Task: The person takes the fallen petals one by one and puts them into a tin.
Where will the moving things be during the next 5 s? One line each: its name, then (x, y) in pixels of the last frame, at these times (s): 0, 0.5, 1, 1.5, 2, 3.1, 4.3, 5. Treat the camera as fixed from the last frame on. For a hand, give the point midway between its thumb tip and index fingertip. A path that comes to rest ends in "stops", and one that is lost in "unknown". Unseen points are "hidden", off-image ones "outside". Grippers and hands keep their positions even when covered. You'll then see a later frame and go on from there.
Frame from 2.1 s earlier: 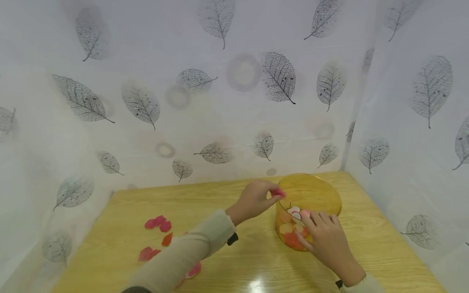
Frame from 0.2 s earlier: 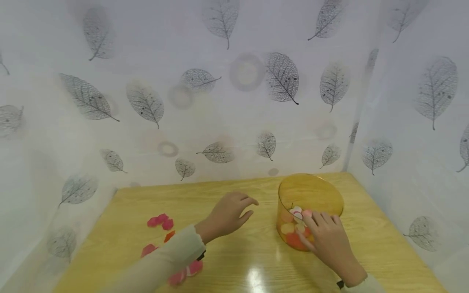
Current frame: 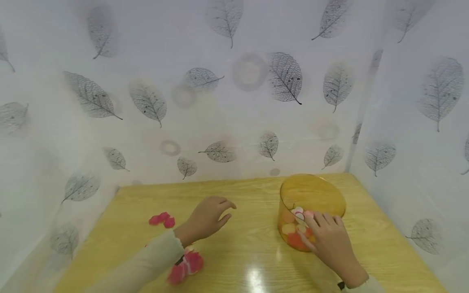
magenta petal: (164, 217) (164, 217) (164, 217) (169, 215) (174, 213) (207, 175) (322, 194) (309, 213)
magenta petal: (169, 222) (169, 222) (169, 222) (174, 221) (179, 219) stops
magenta petal: (154, 221) (155, 220) (155, 219) hidden hidden hidden (169, 219) (169, 219)
left hand: (233, 213) (173, 209) (156, 218) (168, 217) (174, 217) (209, 179) (322, 197) (319, 198)

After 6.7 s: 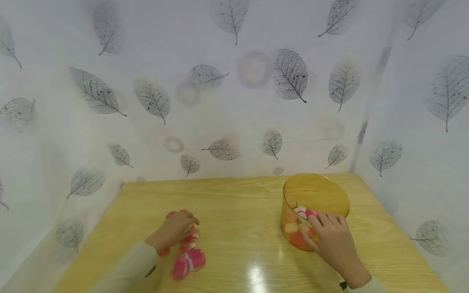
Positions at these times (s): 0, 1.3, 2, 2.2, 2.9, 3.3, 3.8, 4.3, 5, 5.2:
pink and white petal: (192, 233) (225, 214) (300, 186) (309, 193) (309, 201) hidden hidden hidden hidden hidden
left hand: (195, 229) (225, 211) (298, 185) (309, 191) (309, 199) (309, 198) (300, 184) (215, 201) (185, 218) (185, 217)

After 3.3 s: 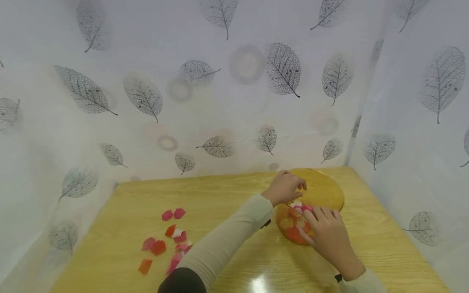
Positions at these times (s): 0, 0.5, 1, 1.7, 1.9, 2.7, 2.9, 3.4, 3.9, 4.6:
magenta petal: (180, 213) (180, 213) (179, 213) (179, 213) (179, 212) (220, 186) (254, 183) (306, 198) hidden hidden
left hand: (304, 193) (295, 179) (210, 199) (180, 217) (181, 216) (225, 190) (259, 188) (310, 205) (321, 208) (289, 184)

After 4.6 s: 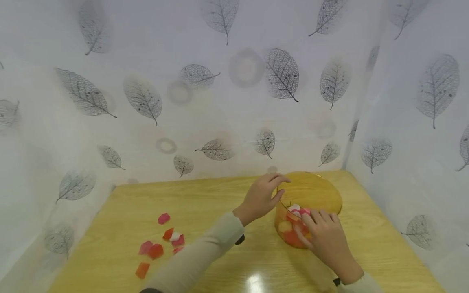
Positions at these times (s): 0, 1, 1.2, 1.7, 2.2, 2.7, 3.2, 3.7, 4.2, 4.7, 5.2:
magenta petal: (164, 218) (164, 218) (164, 217) (163, 215) (209, 184) (301, 186) (315, 192) (313, 202) (308, 209) stops
left hand: (287, 187) (166, 220) (166, 221) (164, 218) (213, 186) (304, 189) (318, 194) (320, 196) (321, 188) (273, 189) (189, 221)

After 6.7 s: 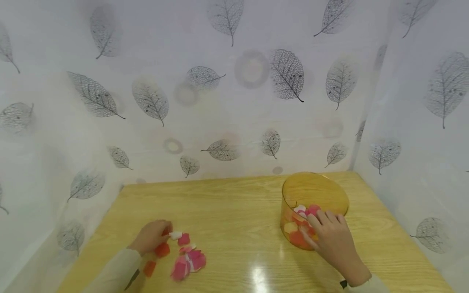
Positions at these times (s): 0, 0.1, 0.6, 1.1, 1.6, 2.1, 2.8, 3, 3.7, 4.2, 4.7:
red petal: (166, 230) (166, 229) (185, 198) (282, 181) (302, 183) hidden hidden hidden hidden hidden hidden
large magenta petal: (198, 260) (198, 260) (198, 260) (198, 260) (198, 260) (198, 260) (198, 260) (198, 260) (198, 259) (199, 256) (205, 244)
left hand: (168, 237) (166, 236) (190, 202) (284, 185) (301, 188) (302, 188) (279, 192) (248, 212) (203, 264) (204, 259) (208, 250)

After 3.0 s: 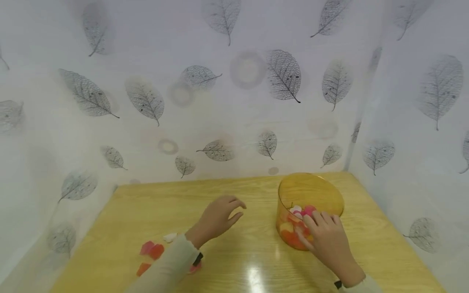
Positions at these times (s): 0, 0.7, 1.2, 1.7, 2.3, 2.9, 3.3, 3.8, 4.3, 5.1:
large magenta petal: (196, 266) (194, 261) (195, 258) (201, 246) (248, 202) (303, 179) (303, 181) hidden hidden hidden
left hand: (245, 213) (199, 266) (199, 261) (204, 251) (251, 207) (306, 184) (306, 185) (308, 185) (300, 182) (185, 225)

